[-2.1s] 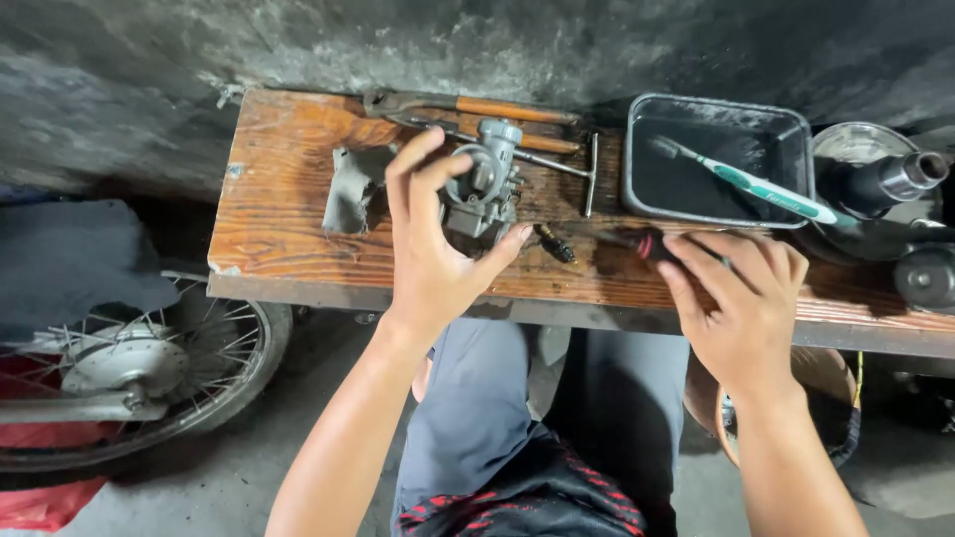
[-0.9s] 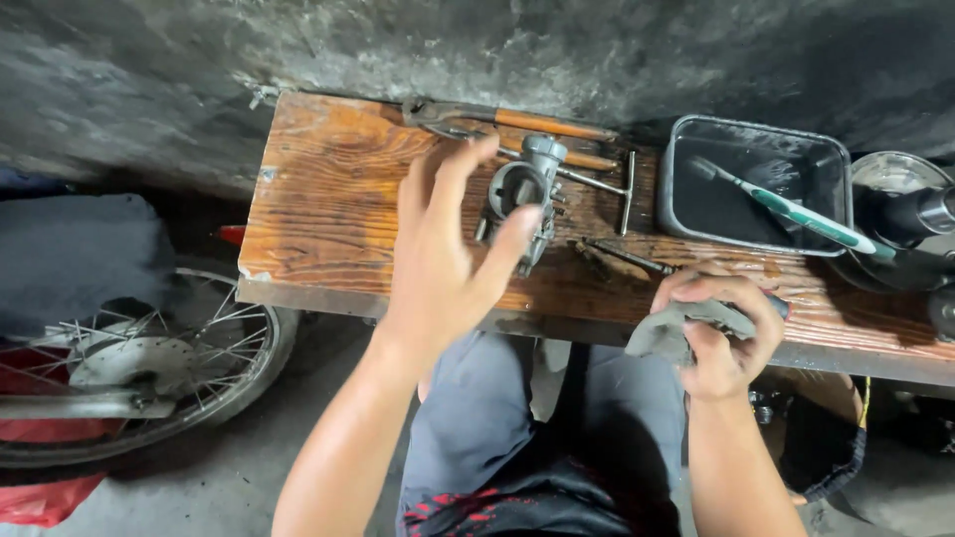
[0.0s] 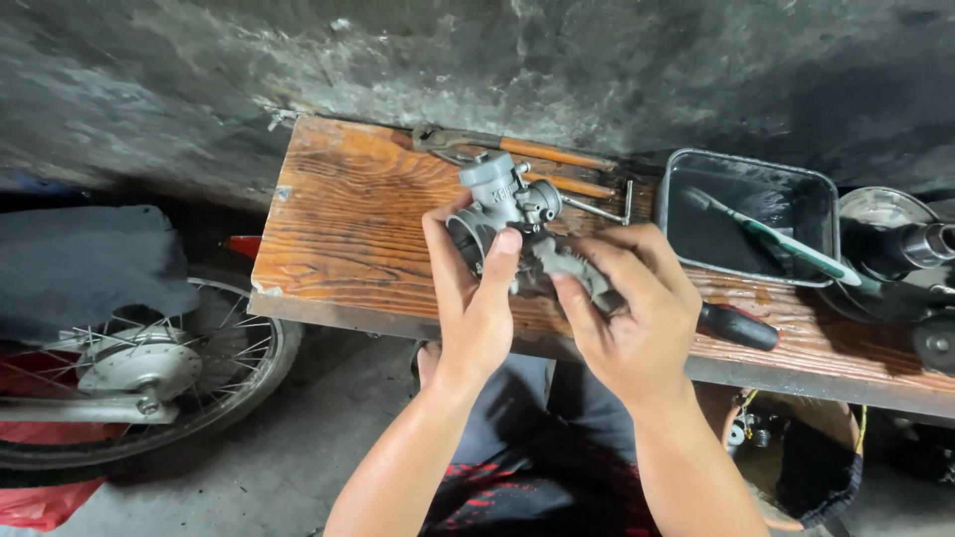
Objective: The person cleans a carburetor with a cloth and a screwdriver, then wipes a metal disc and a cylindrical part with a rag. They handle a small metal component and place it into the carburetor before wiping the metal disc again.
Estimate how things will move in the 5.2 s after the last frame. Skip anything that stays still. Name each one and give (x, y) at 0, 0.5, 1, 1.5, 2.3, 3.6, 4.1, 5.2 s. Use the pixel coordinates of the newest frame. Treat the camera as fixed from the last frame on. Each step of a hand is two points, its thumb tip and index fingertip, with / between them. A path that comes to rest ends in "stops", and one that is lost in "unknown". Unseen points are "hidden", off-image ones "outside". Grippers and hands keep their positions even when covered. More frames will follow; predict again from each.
gray metal carburetor: (500, 216) (521, 215) (512, 239) (481, 260) (478, 261) (544, 261) (562, 281) (516, 232)
gray cloth rag: (575, 270) (570, 303) (587, 333) (566, 362) (551, 346) (628, 317) (637, 317) (508, 167)
left hand: (518, 231)/(478, 197) (520, 229)/(479, 194) (518, 267)/(455, 225) (497, 292)/(417, 243) (484, 305)/(432, 227) (572, 303)/(515, 224) (600, 324)/(532, 244) (509, 254)/(495, 203)
right hand: (560, 264)/(569, 247) (540, 303)/(558, 290) (561, 308)/(566, 291) (538, 334)/(547, 330) (530, 313)/(536, 306) (604, 285)/(609, 274) (602, 287)/(603, 289) (690, 310)/(696, 287)

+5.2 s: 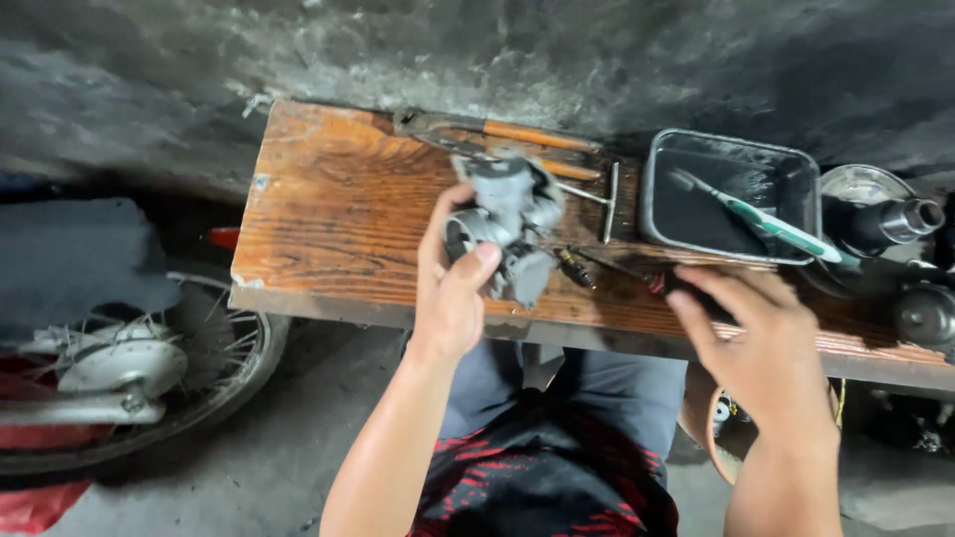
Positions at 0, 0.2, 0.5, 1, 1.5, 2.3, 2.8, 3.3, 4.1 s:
screwdriver with black and red handle: (657, 280) (667, 281) (657, 310) (635, 301) (633, 302) (646, 299) stops
left hand: (494, 245)/(479, 195) (490, 233)/(475, 181) (491, 248)/(469, 186) (501, 249)/(477, 189) (503, 255)/(477, 189) (519, 263)/(485, 193) stops
right hand: (676, 295)/(681, 272) (673, 297)/(687, 280) (662, 332)/(681, 302) (637, 318)/(657, 294) (638, 326)/(658, 293) (652, 317)/(675, 298) (649, 320)/(672, 291) (642, 322)/(669, 294) (647, 322)/(658, 290)

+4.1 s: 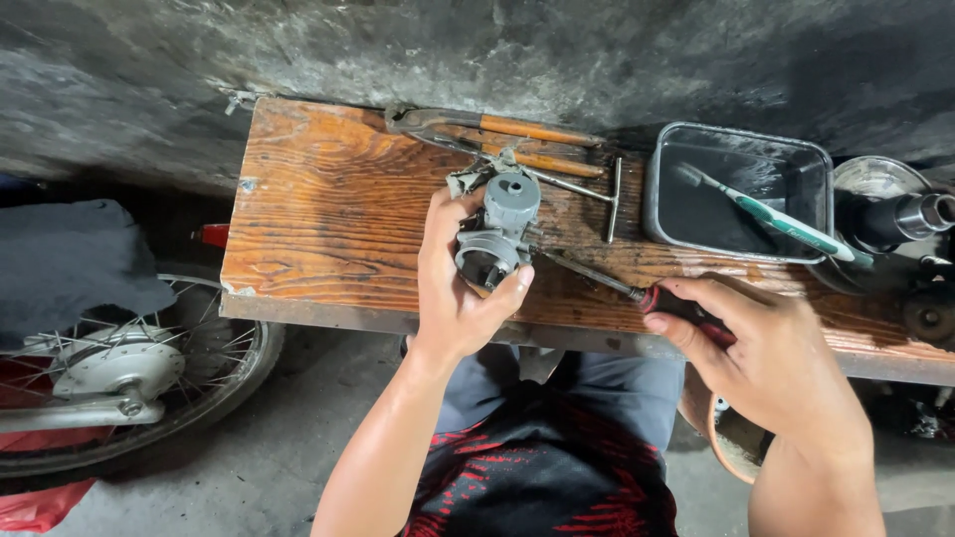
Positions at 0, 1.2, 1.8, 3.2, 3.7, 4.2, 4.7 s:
right hand: (655, 326)/(667, 292) (634, 309)/(682, 302) stops

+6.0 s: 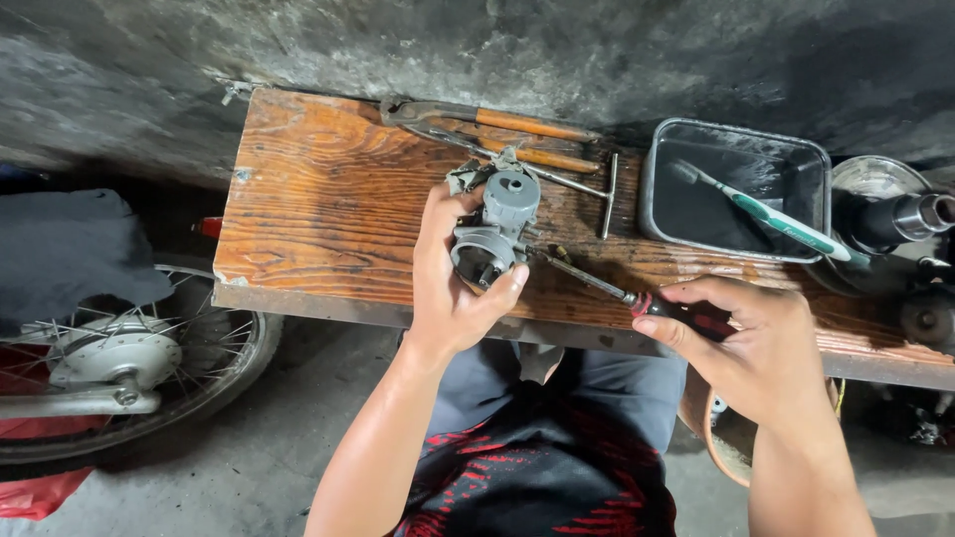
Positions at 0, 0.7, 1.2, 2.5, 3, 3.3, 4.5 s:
gray metal carburetor: (498, 227) (484, 237) (483, 249) (443, 239) (468, 261) (476, 296) (443, 250)
gray cloth rag: (494, 163) (494, 163) (494, 163) (496, 170) (554, 143) (537, 188) (494, 298)
screwdriver with black and red handle: (642, 303) (650, 259) (646, 265) (633, 288) stops
left hand: (523, 266)/(493, 198) (467, 271)/(467, 192) (458, 281)/(467, 201) (451, 273)/(436, 196) (423, 272)/(452, 187) (425, 296)/(463, 163) (354, 218)/(450, 187)
right hand: (645, 326)/(663, 298) (665, 272)/(678, 280) (675, 284)/(684, 283) (492, 255)/(476, 236) (590, 225)/(553, 217) (517, 239)/(553, 158) (488, 311)/(507, 279)

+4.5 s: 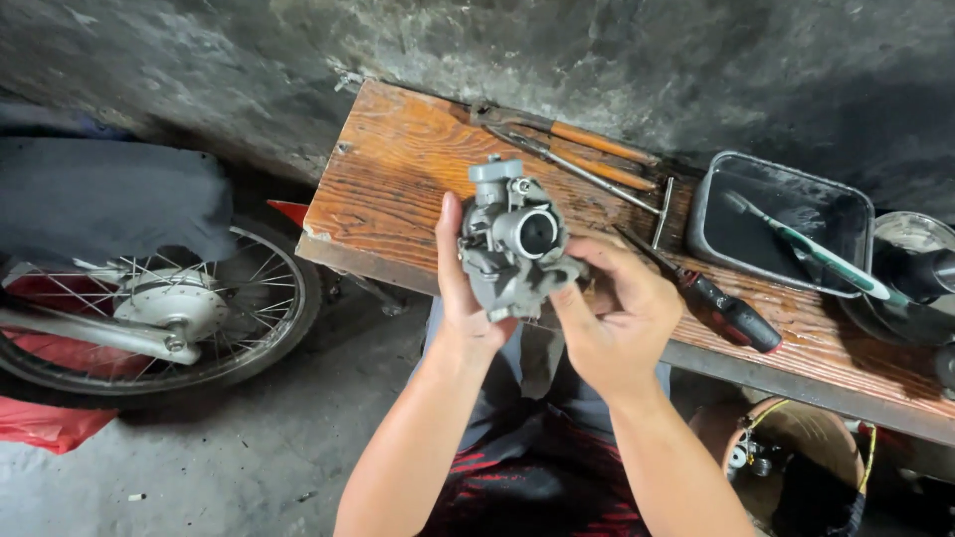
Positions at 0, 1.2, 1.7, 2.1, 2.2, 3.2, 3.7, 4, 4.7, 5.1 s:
gray metal carburetor: (510, 234) (458, 225) (454, 211) (452, 204) (453, 213) (476, 226) (481, 230) (491, 239) (487, 232) (486, 226)
gray cloth rag: (549, 283) (511, 251) (568, 202) (501, 233) (529, 228) (519, 254) (515, 250) (561, 256) (543, 243) (532, 241)
left hand: (442, 192)/(525, 182) (458, 235)/(459, 175) (414, 197)/(449, 161) (444, 195)/(449, 162) (442, 210)/(456, 170) (495, 247)/(480, 189) (496, 252)/(490, 189) (493, 260)/(493, 196) (496, 245)/(489, 191) (491, 237)/(483, 192)
right hand: (551, 282)/(571, 257) (522, 258)/(530, 236) (579, 209)/(595, 191) (504, 239)/(507, 221) (541, 223)/(537, 217) (514, 250)/(524, 230) (522, 256)/(516, 223) (560, 246)/(561, 265) (536, 249)/(549, 257) (520, 240)/(520, 218)

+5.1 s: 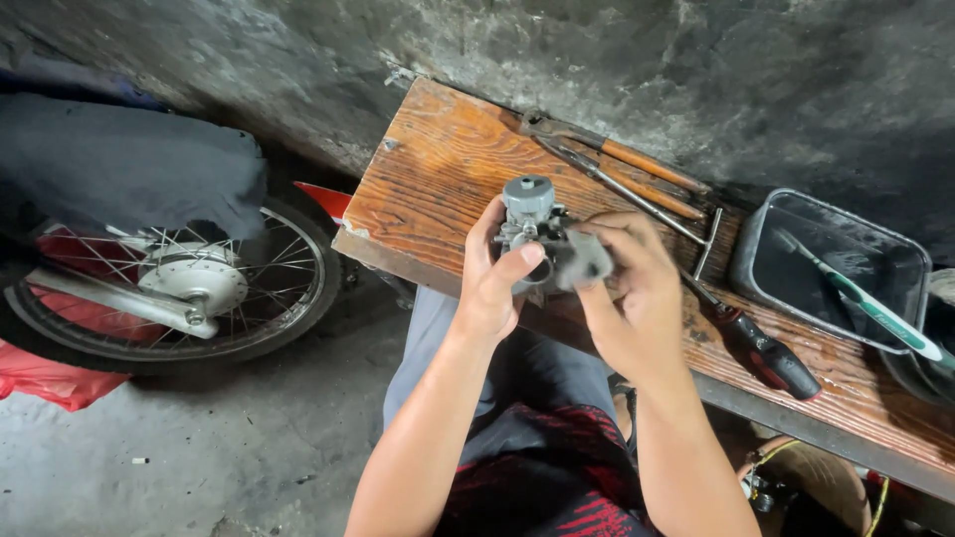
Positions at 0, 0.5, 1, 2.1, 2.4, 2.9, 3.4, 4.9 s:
gray metal carburetor: (531, 236) (534, 241) (532, 229) (553, 222) (550, 224) (524, 227) (528, 233) (572, 151)
gray cloth rag: (583, 260) (590, 266) (635, 255) (615, 290) (580, 295) (598, 308) (627, 261) (602, 109)
left hand: (537, 248)/(531, 200) (541, 255)/(542, 198) (517, 236)/(513, 188) (525, 218)/(559, 174) (539, 230)/(554, 186) (500, 229)/(525, 177) (512, 255)/(527, 189) (581, 131)/(570, 123)
right hand: (575, 259)/(573, 234) (579, 259)/(579, 247) (636, 242)/(637, 248) (614, 273)/(610, 258) (574, 288)/(568, 269) (601, 311)/(579, 279) (626, 252)/(640, 240) (604, 188)/(650, 115)

